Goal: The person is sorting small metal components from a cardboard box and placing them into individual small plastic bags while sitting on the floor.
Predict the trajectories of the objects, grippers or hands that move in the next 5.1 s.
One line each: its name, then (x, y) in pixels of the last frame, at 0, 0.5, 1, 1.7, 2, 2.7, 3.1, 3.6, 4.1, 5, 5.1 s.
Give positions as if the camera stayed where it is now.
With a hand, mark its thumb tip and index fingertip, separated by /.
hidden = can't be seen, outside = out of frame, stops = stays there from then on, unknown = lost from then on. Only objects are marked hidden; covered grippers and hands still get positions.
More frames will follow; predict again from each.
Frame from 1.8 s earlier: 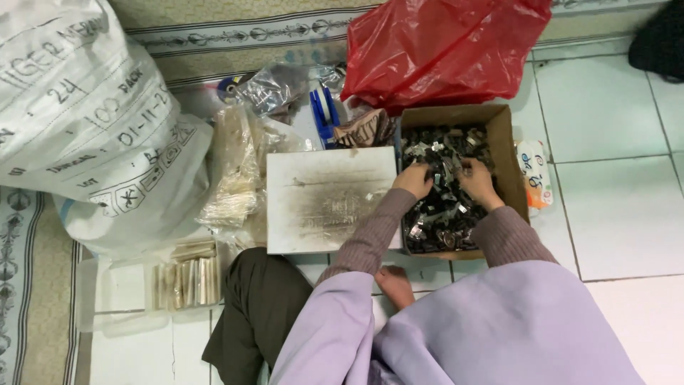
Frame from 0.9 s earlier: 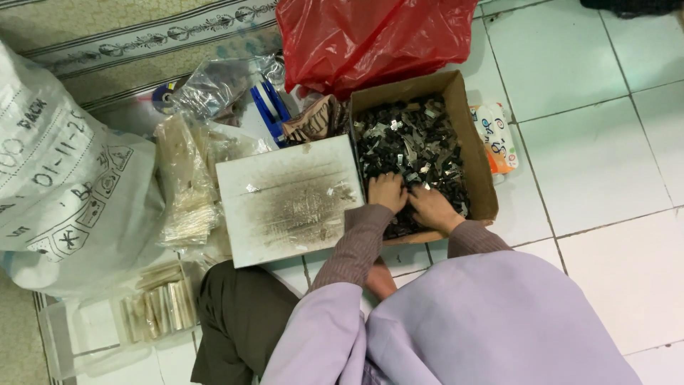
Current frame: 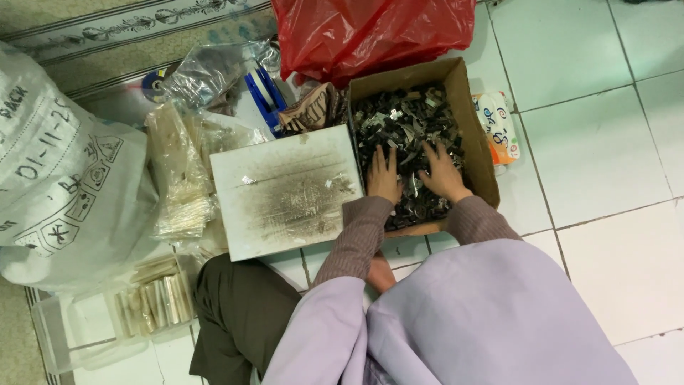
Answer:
thin metal strip: hidden hidden hidden hidden hidden hidden hidden hidden (393, 147) (326, 161) (326, 161)
left hand: (399, 183)/(391, 147) (404, 207)/(401, 180) (399, 193)/(396, 155) (400, 201)/(397, 175) (395, 189)/(397, 184) (394, 181)/(394, 158) (397, 186)/(397, 172) (395, 178)/(394, 164) (384, 154)/(382, 135) (326, 178)/(320, 163) (327, 179)/(319, 161)
right hand: (421, 173)/(423, 140) (415, 194)/(412, 178) (416, 166)/(423, 141) (420, 190)/(411, 173) (420, 188)/(414, 178) (429, 166)/(426, 166) (429, 165)/(426, 159) (413, 172)/(407, 160) (400, 148)/(399, 144) (344, 170)/(335, 162) (343, 174)/(335, 163)

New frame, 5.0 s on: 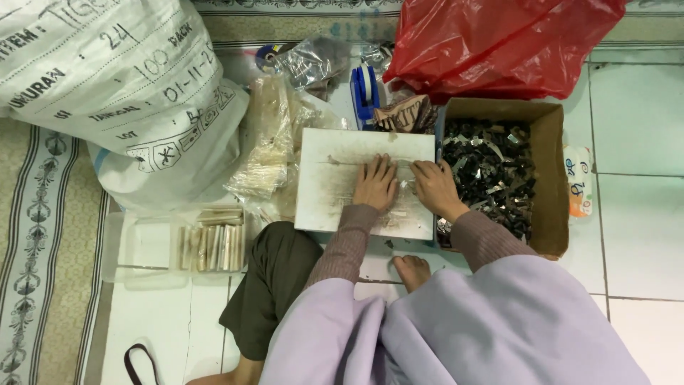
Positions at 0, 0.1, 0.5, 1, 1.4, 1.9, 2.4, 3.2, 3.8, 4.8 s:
thin metal strip: hidden hidden hidden hidden hidden (461, 193) (421, 157) (397, 170) (387, 167) (387, 167)
left hand: (398, 178)/(396, 162) (398, 178)/(394, 161) (395, 179)/(392, 163) (470, 202)/(472, 188) (454, 214)/(457, 206) (466, 194)/(465, 188) (425, 158)/(422, 152) (391, 174)/(387, 166) (427, 165)/(425, 152) (451, 196)/(457, 183)
right hand: (416, 175)/(410, 165) (414, 178)/(409, 166) (415, 179)/(411, 162) (483, 201)/(480, 192) (479, 209)/(473, 201) (466, 196)/(466, 190) (438, 161)/(437, 154) (414, 177)/(408, 169) (474, 160)/(475, 154) (471, 213)/(476, 191)

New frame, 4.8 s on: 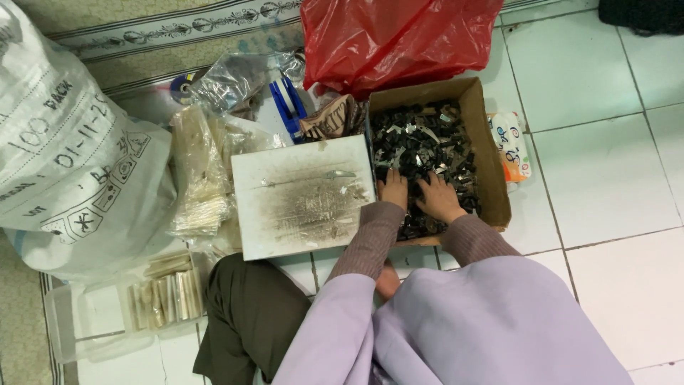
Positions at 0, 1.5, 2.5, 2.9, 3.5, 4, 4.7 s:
left hand: (400, 187)/(403, 173) (397, 215)/(407, 190) (407, 165)/(407, 160) (405, 160)/(404, 156) (417, 182)/(401, 160) (397, 193)/(396, 188) (412, 169)/(412, 153)
right hand: (419, 201)/(420, 179) (408, 225)/(416, 207) (423, 171)/(422, 165) (414, 167)/(414, 160) (448, 166)/(458, 156) (433, 190)/(440, 175) (434, 164)/(431, 163)

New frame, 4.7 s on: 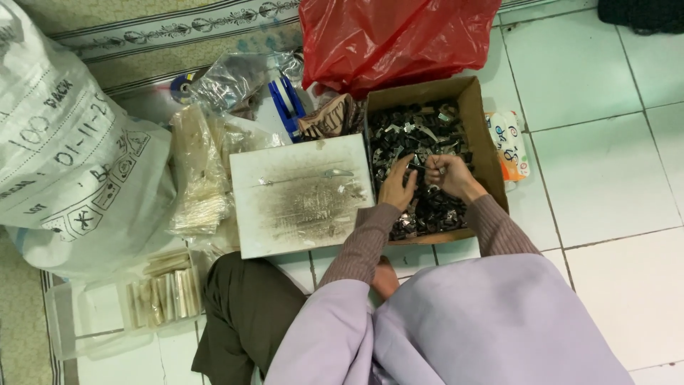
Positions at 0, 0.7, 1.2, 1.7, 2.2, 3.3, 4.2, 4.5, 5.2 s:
thin metal strip: (419, 167) (380, 156) (346, 171) (346, 172) (340, 177) (328, 176) stops
left hand: (413, 170)/(413, 154) (367, 151)/(372, 156) (338, 179)/(334, 168) (336, 177)/(334, 171) (339, 180)/(337, 171) (399, 169)/(396, 157) (411, 200)/(411, 178) (412, 200)/(409, 178) (416, 182)/(420, 177)
right hand: (435, 164)/(432, 164) (399, 152)/(394, 157) (368, 168)/(371, 166) (370, 164)/(370, 162) (353, 178)/(353, 165) (431, 159)/(445, 149) (461, 161)/(464, 157) (431, 181)/(438, 165) (428, 187)/(423, 180)

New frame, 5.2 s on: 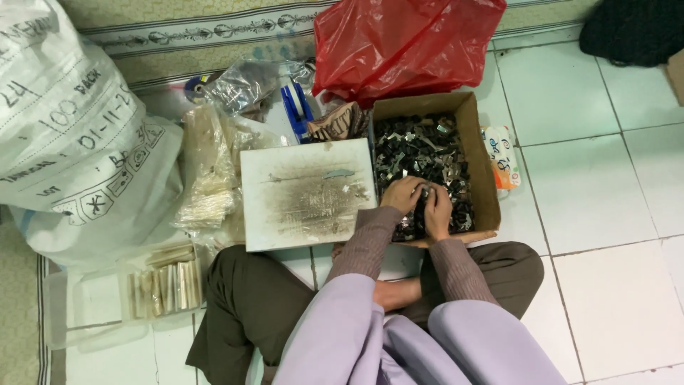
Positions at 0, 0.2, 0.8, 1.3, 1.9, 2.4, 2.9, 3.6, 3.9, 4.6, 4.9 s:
thin metal strip: (424, 190) (404, 182) (342, 177) (346, 178) (336, 175) stops
left hand: (421, 185)/(424, 180) (398, 178)/(401, 172) (341, 183)/(336, 173) (343, 184)/(338, 174) (414, 188)/(409, 172) (416, 212)/(412, 186) (415, 211)/(413, 185) (412, 210)/(408, 192) (414, 209)/(410, 192) (413, 209)/(408, 191) (427, 194)/(421, 179)
right hand: (432, 190)/(428, 183) (407, 192)/(410, 176) (351, 182)/(347, 173) (353, 183)/(353, 171) (453, 187)/(458, 179) (437, 188)/(443, 173) (437, 194)/(444, 177) (434, 201)/(446, 177) (436, 201)/(441, 179) (437, 201)/(435, 191) (433, 196)/(435, 187)

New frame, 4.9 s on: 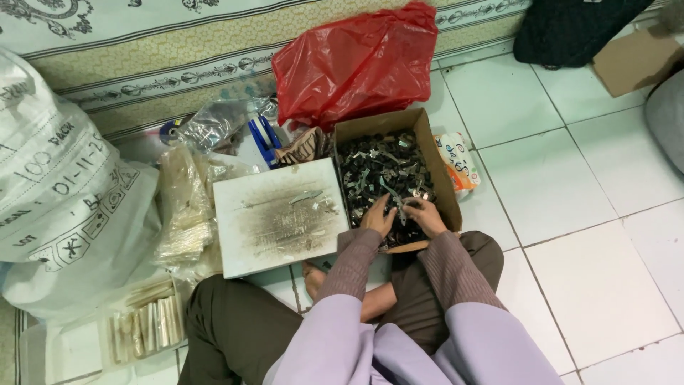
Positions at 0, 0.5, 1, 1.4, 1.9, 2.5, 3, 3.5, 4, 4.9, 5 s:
thin metal strip: (398, 201) (387, 204) (315, 192) (308, 197) stops
left hand: (394, 206)/(388, 193) (387, 207)/(381, 202) (304, 194)/(301, 190) (296, 206)/(296, 201) (301, 206)/(298, 201) (331, 194)/(322, 181) (384, 224)/(377, 204) (385, 220)/(376, 201) (386, 224)/(383, 214) (382, 208)/(371, 191) (385, 206)/(380, 193)
right hand: (401, 208)/(402, 199) (390, 211)/(390, 201) (323, 199)/(319, 188) (319, 199)/(312, 193) (319, 203)/(313, 195) (387, 187)/(388, 184) (393, 215)/(399, 200) (393, 210)/(392, 205) (390, 220)/(391, 206) (394, 209)/(392, 201) (395, 208)/(390, 200)

